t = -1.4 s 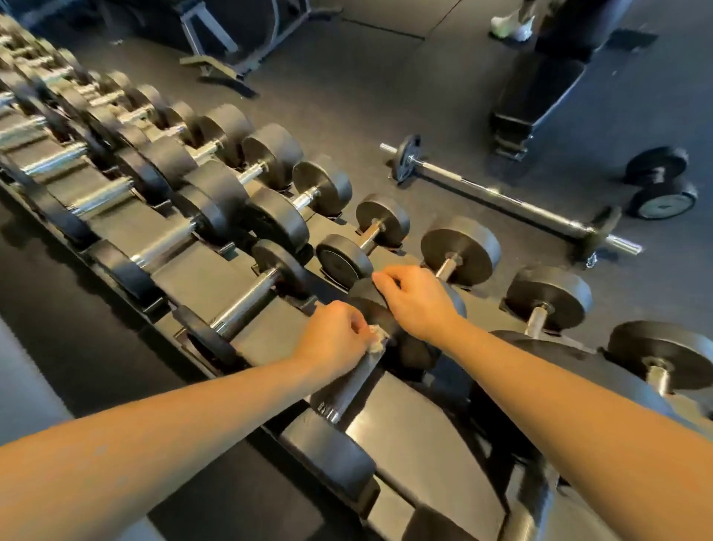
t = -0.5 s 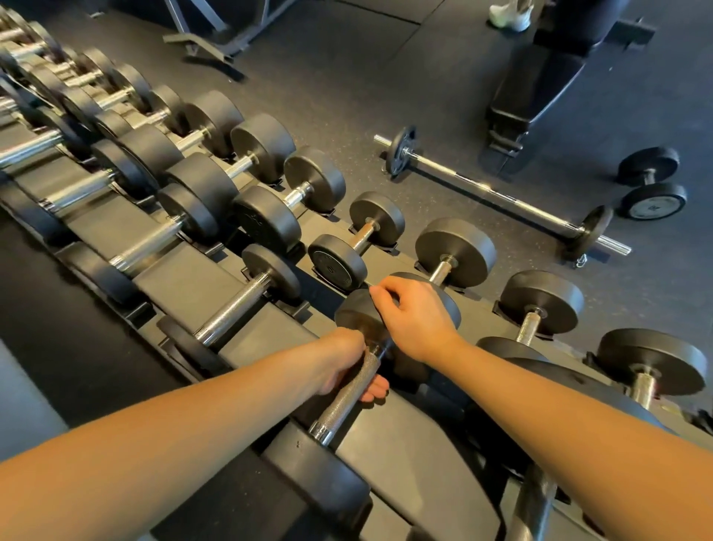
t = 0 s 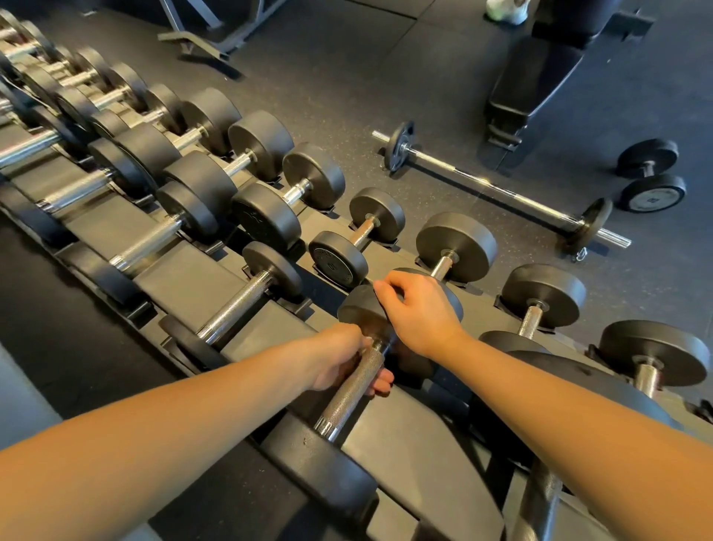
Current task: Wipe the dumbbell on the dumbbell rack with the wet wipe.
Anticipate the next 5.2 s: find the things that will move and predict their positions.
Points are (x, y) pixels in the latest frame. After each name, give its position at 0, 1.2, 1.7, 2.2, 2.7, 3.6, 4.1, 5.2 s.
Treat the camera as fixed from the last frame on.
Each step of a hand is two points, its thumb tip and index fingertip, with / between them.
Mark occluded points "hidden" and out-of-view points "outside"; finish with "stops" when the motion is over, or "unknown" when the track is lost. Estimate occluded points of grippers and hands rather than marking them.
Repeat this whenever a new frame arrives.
crumpled white wet wipe: (367, 344) hidden (381, 363) (388, 368) (353, 413) hidden hidden hidden
left hand: (367, 343)/(383, 365) (393, 347)/(392, 340) (362, 363)/(381, 352) (321, 388)/(325, 390) (278, 394)/(298, 375) (271, 399)/(279, 391) (270, 398)/(279, 384) (270, 401)/(274, 381)
right hand: (377, 280)/(381, 303) (379, 281)/(384, 304) (394, 367)/(388, 360) (399, 376)/(393, 384) (360, 392)/(358, 411) (355, 381)/(352, 355) (349, 375)/(349, 376) (341, 450)/(323, 449)

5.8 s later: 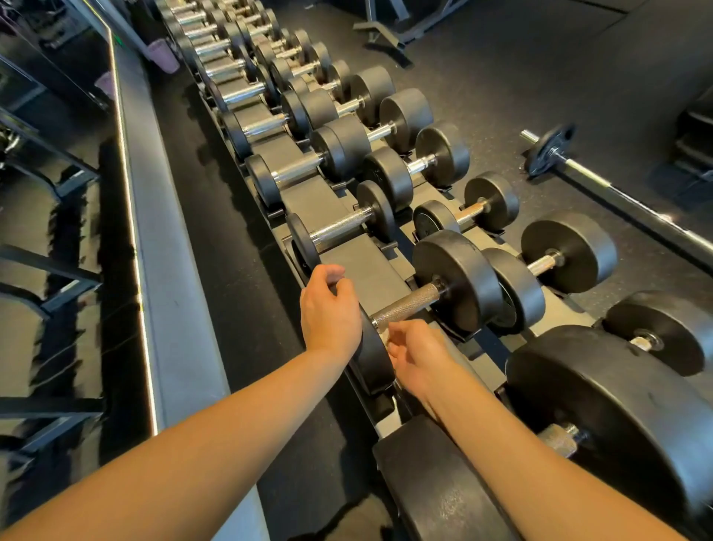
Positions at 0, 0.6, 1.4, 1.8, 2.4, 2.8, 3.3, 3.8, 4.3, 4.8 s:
crumpled white wet wipe: (385, 334) (385, 321) (435, 278) (440, 303) (439, 296) (428, 278) (342, 222) (372, 213) hidden hidden
left hand: (339, 276)/(343, 265) (338, 278)/(343, 267) (342, 277)/(347, 270) (342, 278)/(350, 272) (341, 276)/(348, 271) (374, 280)/(371, 252) (345, 219)/(346, 219) (368, 207)/(366, 211) (363, 210)/(370, 225) (365, 220)/(370, 221)
right hand: (386, 333)/(381, 327) (383, 320)/(386, 319) (441, 296)/(436, 299) (442, 302)/(429, 301) (434, 292)/(426, 295) (433, 279)/(419, 295) (365, 225)/(359, 240) (390, 193)/(376, 213) (390, 192)/(380, 216) (390, 192)/(379, 218)

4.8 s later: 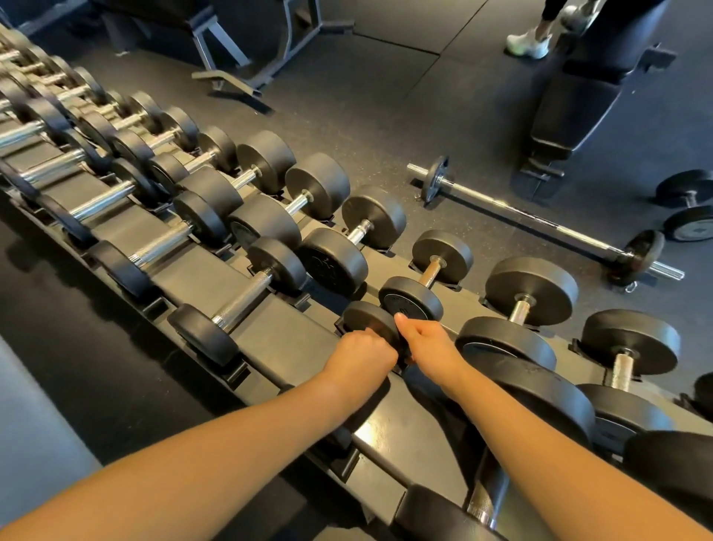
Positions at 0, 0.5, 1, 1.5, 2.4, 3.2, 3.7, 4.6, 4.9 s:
crumpled white wet wipe: hidden hidden (361, 349) (351, 342) (337, 344) (361, 366) (300, 379) (349, 364) (338, 404)
left hand: (375, 350)/(376, 345) (374, 352)/(381, 337) (351, 342)/(364, 331) (337, 401)/(298, 355) (355, 433)/(296, 362) (344, 421)/(296, 364) (348, 426)/(305, 366) (348, 429)/(298, 365) (347, 423)/(296, 362)
right hand: (399, 312)/(393, 344) (404, 332)/(403, 334) (363, 354)/(367, 346) (357, 347)/(358, 353) (347, 361)/(346, 349) (359, 377)/(351, 377) (307, 378)/(317, 374) (347, 363)/(357, 366) (342, 409)/(340, 422)

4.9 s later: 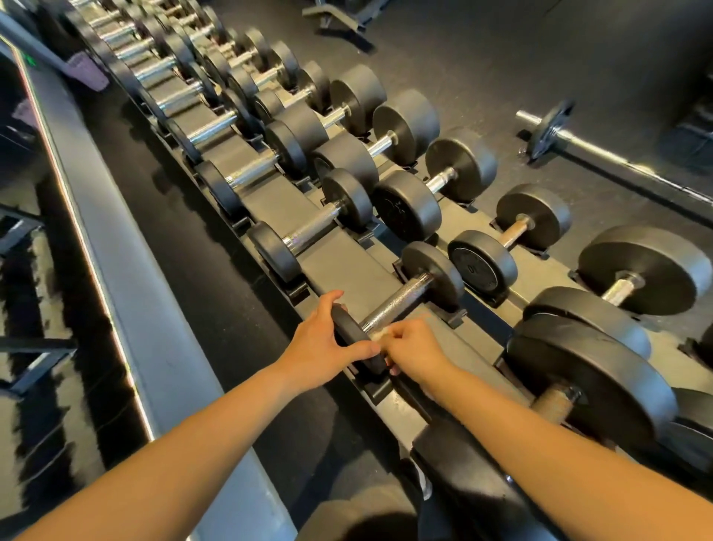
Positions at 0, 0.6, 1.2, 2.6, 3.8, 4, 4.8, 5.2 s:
crumpled white wet wipe: (380, 336) (420, 294) (415, 283) (332, 264) (330, 209) (333, 206) stops
left hand: (381, 349)/(347, 290) (374, 340)/(344, 287) (372, 340)/(344, 288) (335, 268)/(344, 251) (329, 203)/(333, 217) (326, 198)/(334, 213) (332, 210)/(330, 211) (335, 221)/(339, 217)
right hand: (384, 341)/(379, 352) (416, 300)/(409, 300) (424, 280)/(409, 297) (332, 264)/(319, 275) (353, 180)/(354, 178) stops

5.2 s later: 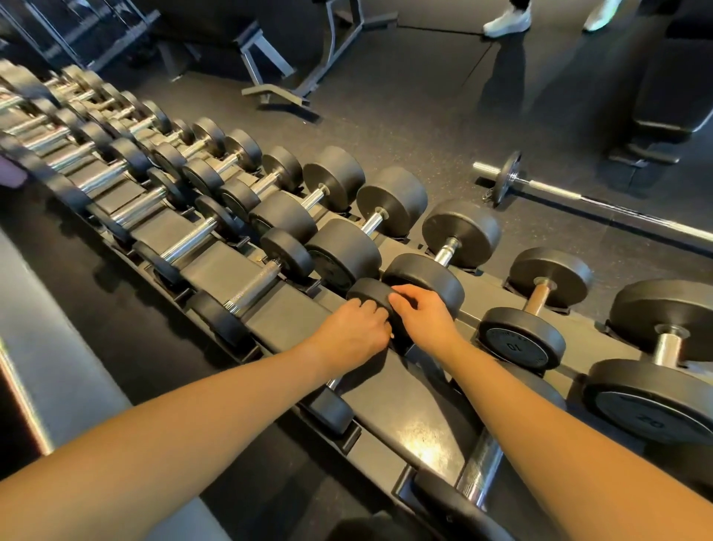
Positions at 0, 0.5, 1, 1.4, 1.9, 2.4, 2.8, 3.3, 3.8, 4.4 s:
crumpled white wet wipe: (369, 318) (370, 325) (365, 347) (360, 334) (351, 330) (345, 358) (340, 383) (326, 372) hidden hidden
left hand: (374, 338)/(377, 331) (375, 332)/(376, 323) (352, 406)/(311, 339) (352, 407)/(309, 335) (352, 408)/(290, 349) (350, 407)/(288, 348) stops
right hand: (392, 294)/(386, 287) (379, 334)/(369, 343) (370, 346)/(359, 351) (367, 318)/(365, 322) (354, 342)/(359, 328) (352, 328)/(352, 332) (336, 389)/(331, 393) (316, 369)/(318, 377) (319, 375)/(325, 382) (344, 395)/(335, 393)

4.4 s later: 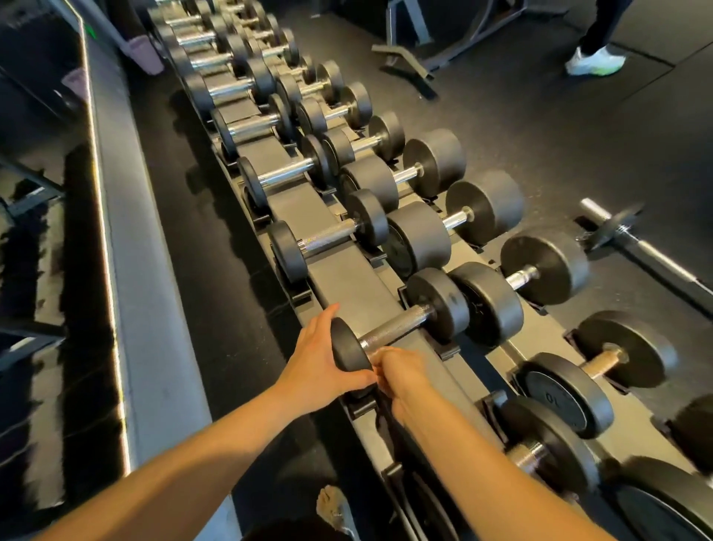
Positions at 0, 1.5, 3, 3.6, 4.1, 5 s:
crumpled white wet wipe: hidden (420, 310) (348, 246) (350, 231) (351, 219) (344, 206)
left hand: (378, 376)/(338, 298) (374, 370)/(338, 298) (314, 249)/(304, 212) (302, 250)/(312, 220) (303, 248)/(314, 215) (346, 205)/(339, 212)
right hand: (373, 367)/(366, 361) (427, 302)/(413, 316) (353, 237)/(349, 246) (347, 227)/(350, 224) (352, 226)/(354, 226) (371, 185)/(371, 188)

